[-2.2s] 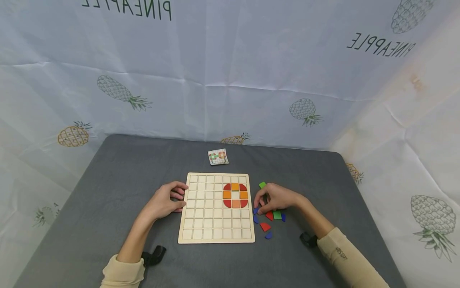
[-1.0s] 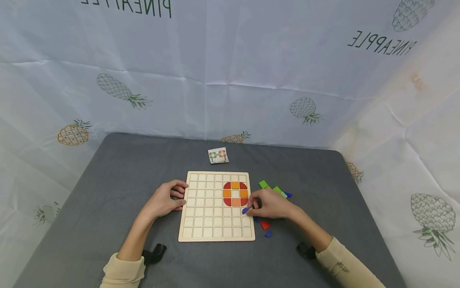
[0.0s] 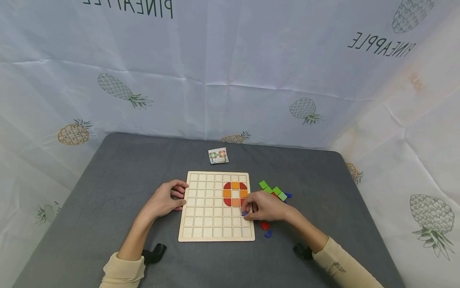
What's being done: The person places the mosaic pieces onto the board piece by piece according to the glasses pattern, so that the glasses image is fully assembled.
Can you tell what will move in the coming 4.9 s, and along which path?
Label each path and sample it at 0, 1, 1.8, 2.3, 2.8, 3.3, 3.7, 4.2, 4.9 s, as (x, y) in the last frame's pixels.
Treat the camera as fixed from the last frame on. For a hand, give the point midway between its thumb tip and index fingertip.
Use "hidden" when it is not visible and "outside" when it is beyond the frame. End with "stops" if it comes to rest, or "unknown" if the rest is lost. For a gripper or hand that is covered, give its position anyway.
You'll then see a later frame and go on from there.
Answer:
blue semicircle tile: (256, 219) (256, 219) hidden hidden hidden (256, 218) (255, 217) (256, 218) (246, 219)
right hand: (244, 219) (244, 215) (239, 216) (243, 216) (248, 217) (258, 221) (257, 220) (257, 221) (248, 223)

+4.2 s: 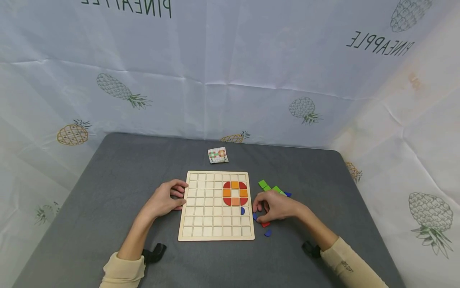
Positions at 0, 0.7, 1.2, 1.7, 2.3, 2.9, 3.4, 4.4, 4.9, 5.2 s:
blue semicircle tile: (255, 217) (246, 218) stops
blue semicircle tile: (268, 234) (268, 234) (268, 234) (268, 234) (267, 233) (261, 229) (237, 230) stops
right hand: (257, 220) (247, 222) (246, 225) (245, 220) (262, 232) (261, 235) (237, 235) (262, 188) (263, 185) (264, 185)

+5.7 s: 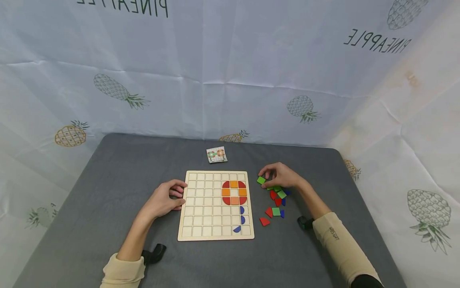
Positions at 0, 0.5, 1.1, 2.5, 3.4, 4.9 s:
green square tile: (261, 180) (253, 180) (223, 188) (217, 192) stops
green square tile: (268, 189) (268, 189) hidden hidden (268, 185) (253, 182)
right hand: (262, 183) (253, 184) (222, 193) (252, 190) (269, 187) (253, 185)

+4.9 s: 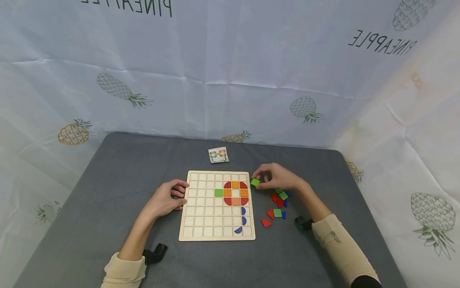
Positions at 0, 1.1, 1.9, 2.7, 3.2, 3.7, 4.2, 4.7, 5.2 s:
green square tile: (255, 182) (210, 192) stops
red quarter-circle tile: (275, 198) (275, 198) (275, 198) (274, 196) (271, 194) (269, 194) (256, 188) (236, 185) (212, 183)
right hand: (254, 186) (208, 196) (241, 194) (274, 198) (270, 198) (269, 198) (255, 192) (236, 187) (213, 182)

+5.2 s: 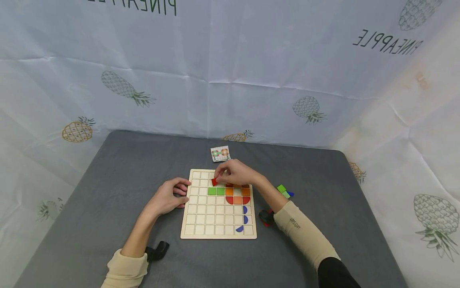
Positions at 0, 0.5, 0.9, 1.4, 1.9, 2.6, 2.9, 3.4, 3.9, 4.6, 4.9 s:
green square tile: (281, 189) (281, 189) (281, 189) (281, 189) (281, 189) (280, 187) (280, 184) (277, 183) (261, 179) (215, 183) (206, 182)
right hand: (215, 181) (207, 182) (210, 184) (232, 188) (269, 193) (280, 189) (281, 186) (280, 186) (264, 183) (217, 185) (207, 185)

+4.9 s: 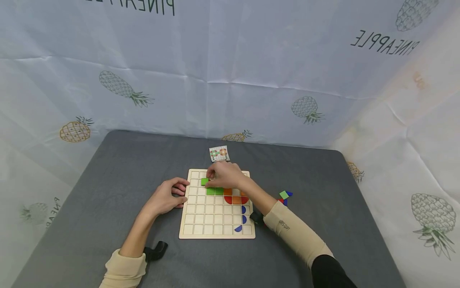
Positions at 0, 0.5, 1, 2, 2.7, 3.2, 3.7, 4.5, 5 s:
red quarter-circle tile: (281, 201) (281, 201) (281, 201) (280, 201) (280, 201) (268, 194) (244, 184) (203, 178) (194, 181)
right hand: (205, 185) (203, 185) (228, 184) (278, 204) (279, 205) (266, 198) (241, 188) (200, 182) (192, 182)

